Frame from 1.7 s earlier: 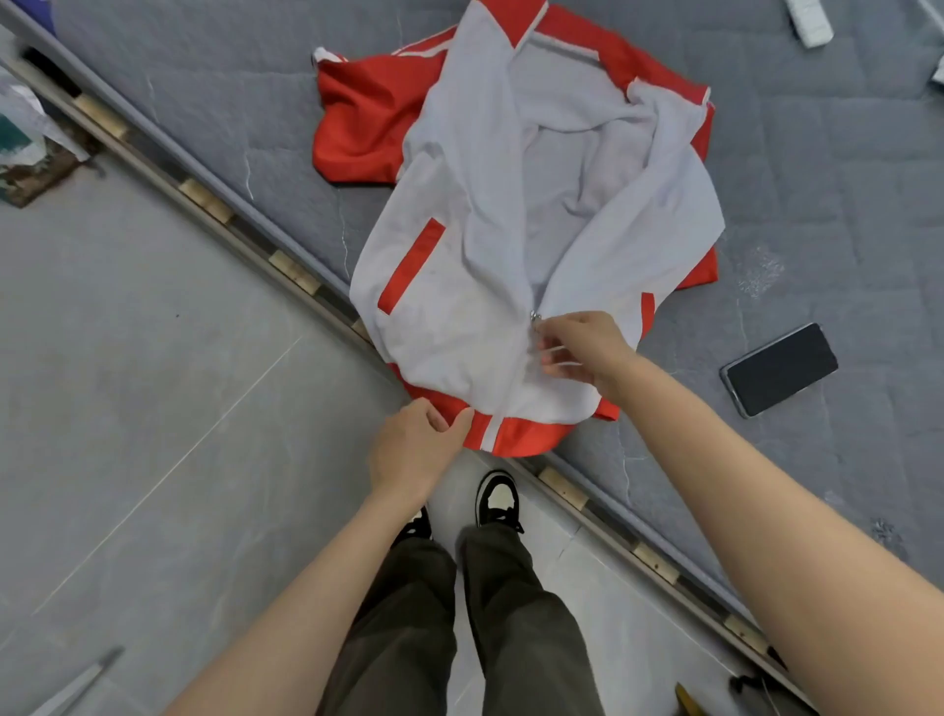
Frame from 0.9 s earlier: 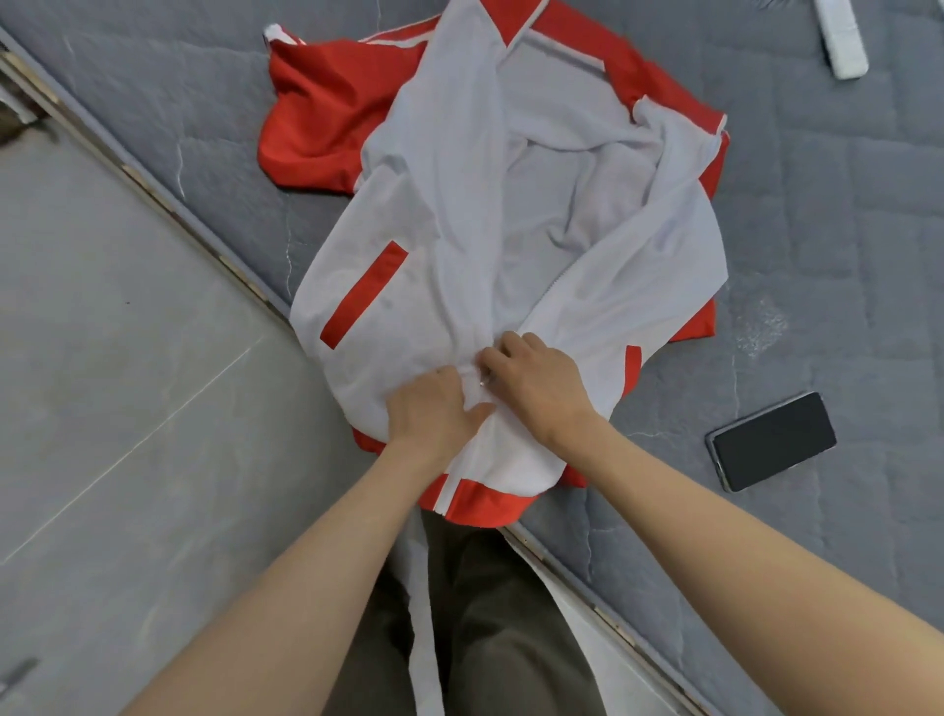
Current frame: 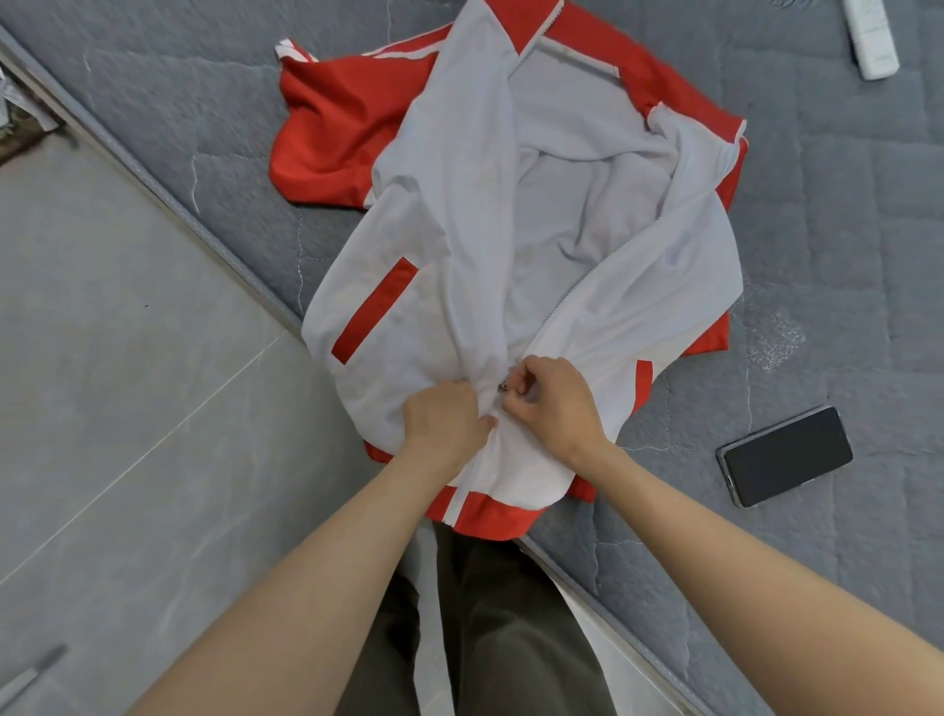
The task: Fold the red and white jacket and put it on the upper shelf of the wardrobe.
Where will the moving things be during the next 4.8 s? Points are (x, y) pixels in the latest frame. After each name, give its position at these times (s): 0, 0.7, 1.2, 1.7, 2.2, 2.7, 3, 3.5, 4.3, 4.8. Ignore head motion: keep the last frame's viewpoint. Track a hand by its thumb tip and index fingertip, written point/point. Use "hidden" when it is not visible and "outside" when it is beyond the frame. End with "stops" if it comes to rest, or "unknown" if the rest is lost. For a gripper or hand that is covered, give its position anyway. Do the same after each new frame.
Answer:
red and white jacket: (513, 278) (515, 272) (516, 272) (518, 271) (524, 261) (534, 259) (539, 257) (541, 248) (562, 253) (559, 267)
left hand: (494, 405)/(460, 392) (490, 409)/(458, 400) (490, 407)/(460, 397) (491, 407)/(461, 402) (548, 294)/(516, 283) (542, 309)/(520, 311) (568, 221)/(556, 228) (571, 242)/(543, 237) (645, 248)/(657, 191) (716, 319)/(727, 244)
right hand: (508, 393)/(515, 393) (537, 327)/(544, 330) (518, 350)/(516, 355) (560, 298)/(550, 307) (562, 263)/(559, 271) (633, 119)/(615, 120) (644, 105)/(629, 109) (672, 65)/(653, 53) (792, 168)/(776, 182) (739, 325)/(716, 296)

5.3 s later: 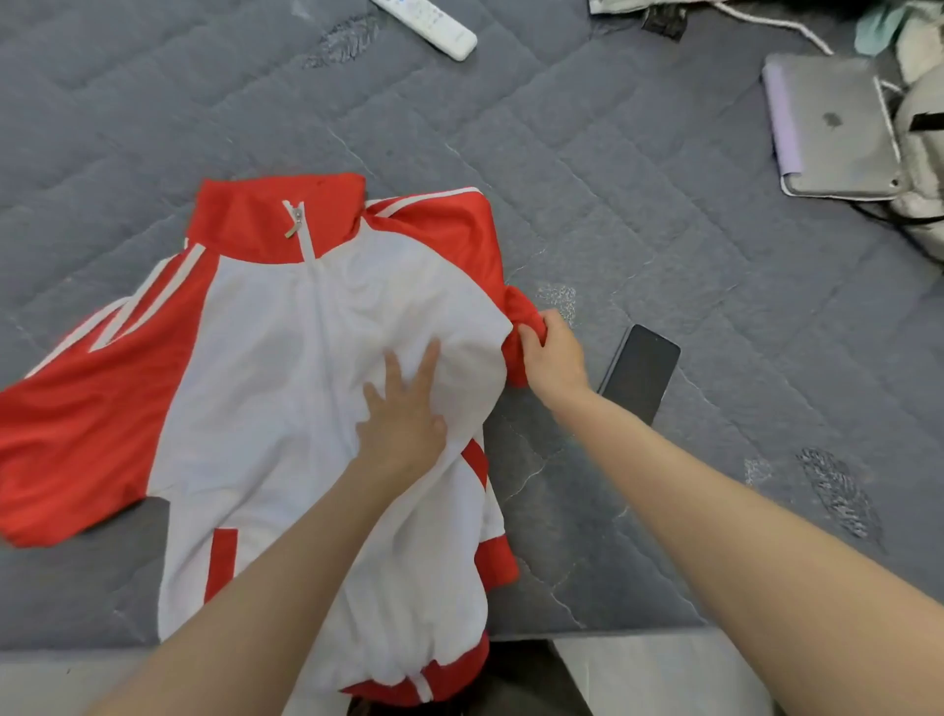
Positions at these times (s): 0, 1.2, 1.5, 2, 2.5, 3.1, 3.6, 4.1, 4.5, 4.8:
red and white jacket: (317, 428) (536, 431) (520, 427) (535, 459) (360, 489) (292, 453) (326, 433) (293, 436) (253, 435) (184, 442)
left hand: (444, 404)/(429, 335) (812, 475)/(795, 410) (776, 480)/(768, 422) (744, 440)/(732, 378) (409, 387)/(399, 327) (196, 391)/(184, 337) (233, 337)/(232, 322) (43, 403)/(51, 355) (31, 437)/(41, 388) outside
right hand: (527, 323)/(523, 333) (919, 515)/(890, 494) (837, 466)/(856, 474) outside/(905, 379) (577, 264)/(524, 253) (290, 351)/(288, 348) (350, 377)/(331, 318) (281, 363)/(261, 326) (73, 397)/(45, 357) (52, 383)/(64, 383)

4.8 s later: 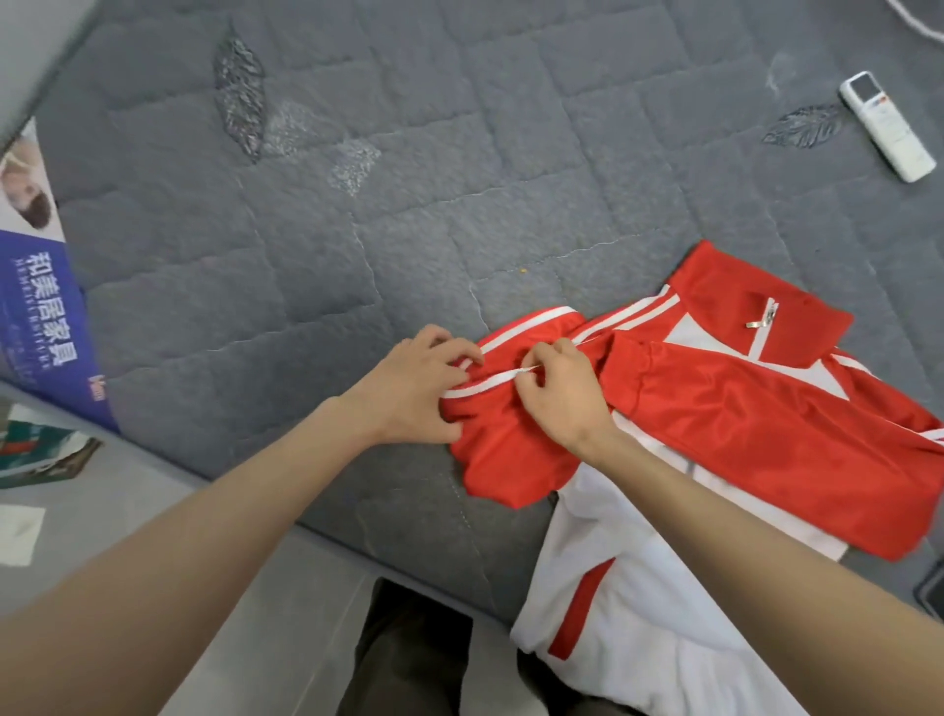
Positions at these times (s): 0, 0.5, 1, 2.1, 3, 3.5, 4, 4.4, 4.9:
red and white jacket: (686, 495) (662, 477) (635, 459) (577, 443) (644, 490) (786, 526) (761, 498) (735, 497) (743, 491)
left hand: (466, 427)/(461, 396) (395, 381)/(366, 348) (337, 362)/(315, 362) (223, 376)/(205, 392) (396, 269)/(400, 276) (858, 375)/(859, 372) (884, 434)/(879, 442) (736, 392)/(723, 353) (707, 343)/(711, 309)
right hand: (526, 372)/(525, 372) (532, 325)/(530, 327) (511, 318)/(517, 321) (292, 364)/(260, 324) (503, 280)/(482, 255) (881, 432)/(874, 411) outside outside outside

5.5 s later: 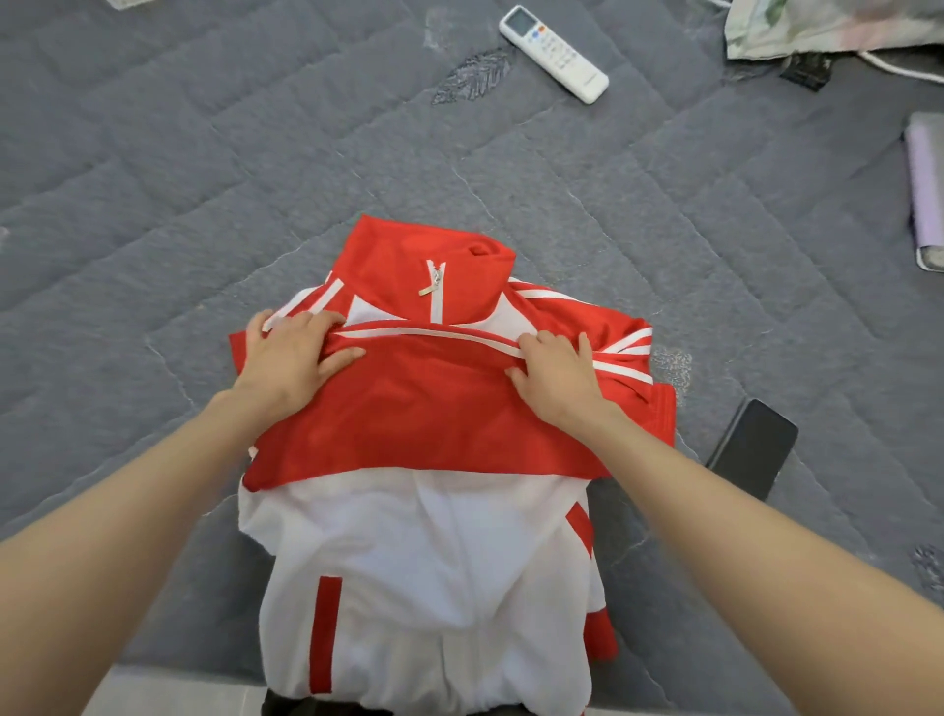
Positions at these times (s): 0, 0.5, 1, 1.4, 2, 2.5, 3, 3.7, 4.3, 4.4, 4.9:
red and white jacket: (440, 472) (423, 465) (424, 468) (418, 454) (412, 430) (416, 452) (408, 375) (413, 464) (407, 474) (408, 472) (411, 462)
left hand: (362, 349)/(341, 323) (312, 346)/(277, 315) (357, 347)/(325, 295) (383, 258)/(365, 201) (340, 226)/(330, 227) (334, 366)/(312, 316) (276, 189)/(300, 112) (283, 460)/(376, 423) (326, 391)/(347, 349) (338, 353)/(339, 289) (346, 342)/(351, 280)
right hand: (510, 363)/(522, 349) (476, 348)/(476, 318) (496, 357)/(536, 310) (494, 266)/(496, 231) (451, 220)/(490, 228) (493, 367)/(527, 320) (540, 210)/(534, 206) (520, 463)/(477, 393) (506, 404)/(479, 371) (500, 379)/(474, 313) (493, 349)/(480, 292)

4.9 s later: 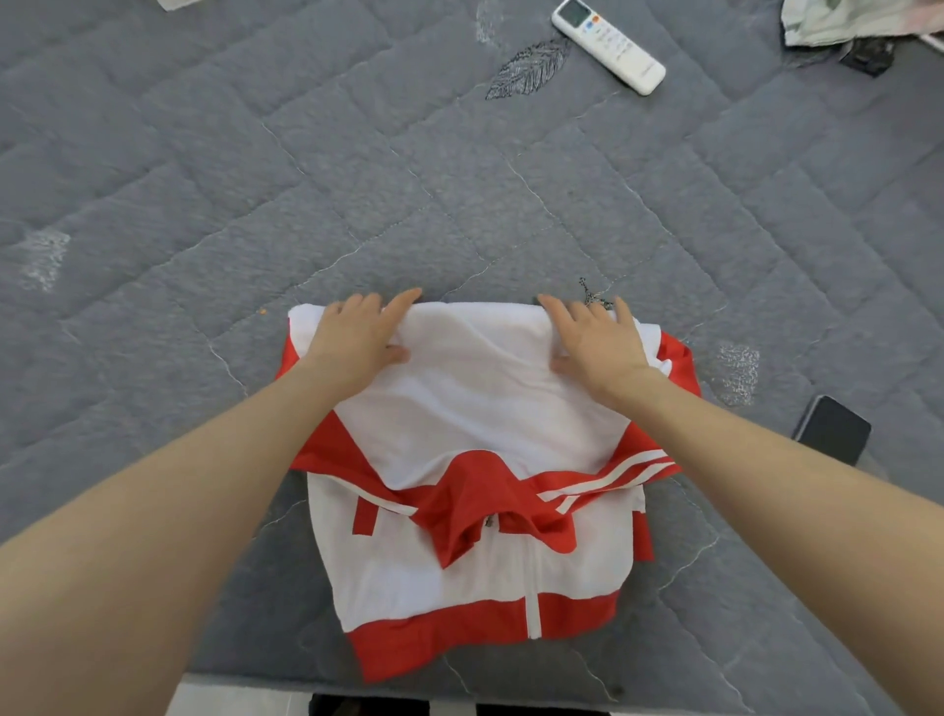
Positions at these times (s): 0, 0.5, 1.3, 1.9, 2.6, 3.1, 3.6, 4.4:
red and white jacket: (479, 465) (463, 328) (469, 414) (467, 411) (460, 410) (450, 417) (469, 429) (488, 591)
left hand: (410, 344)/(413, 281) (327, 208)/(351, 185) (359, 511)/(423, 444) (450, 385)/(448, 339) (372, 370)/(346, 316) (398, 447)/(354, 384) (467, 504)/(433, 434) (336, 572)/(347, 538)
right hand: (559, 349)/(544, 291) (616, 219)/(595, 194) (568, 492)/(543, 447) (504, 386)/(489, 346) (504, 357)/(509, 307) (442, 373)/(466, 328) (464, 386)/(499, 381) (518, 540)/(461, 437)

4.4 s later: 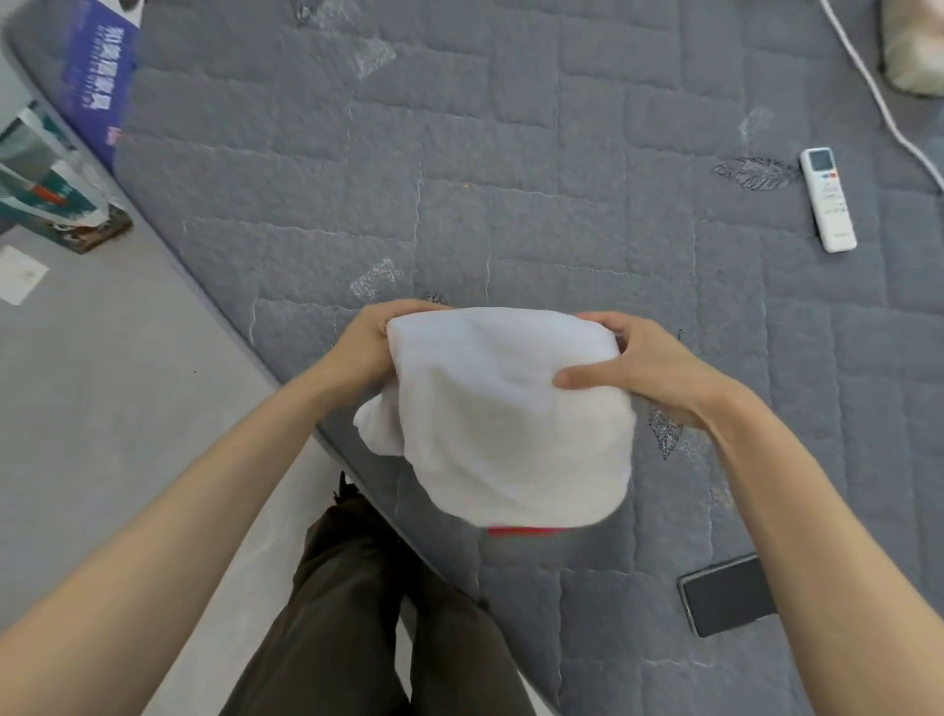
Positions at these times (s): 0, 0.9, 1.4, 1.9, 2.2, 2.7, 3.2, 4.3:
red and white jacket: (504, 413) (428, 355) (426, 358) (348, 351) (174, 386) hidden hidden hidden
left hand: (428, 337)/(457, 318) (399, 314)/(362, 289) (397, 311)/(350, 286) (291, 293)/(239, 240) (50, 322)/outside unknown
right hand: (555, 387)/(557, 322) (462, 310)/(491, 318) (469, 321)/(509, 298) (412, 293)/(450, 247) (226, 273)/(270, 183) unknown

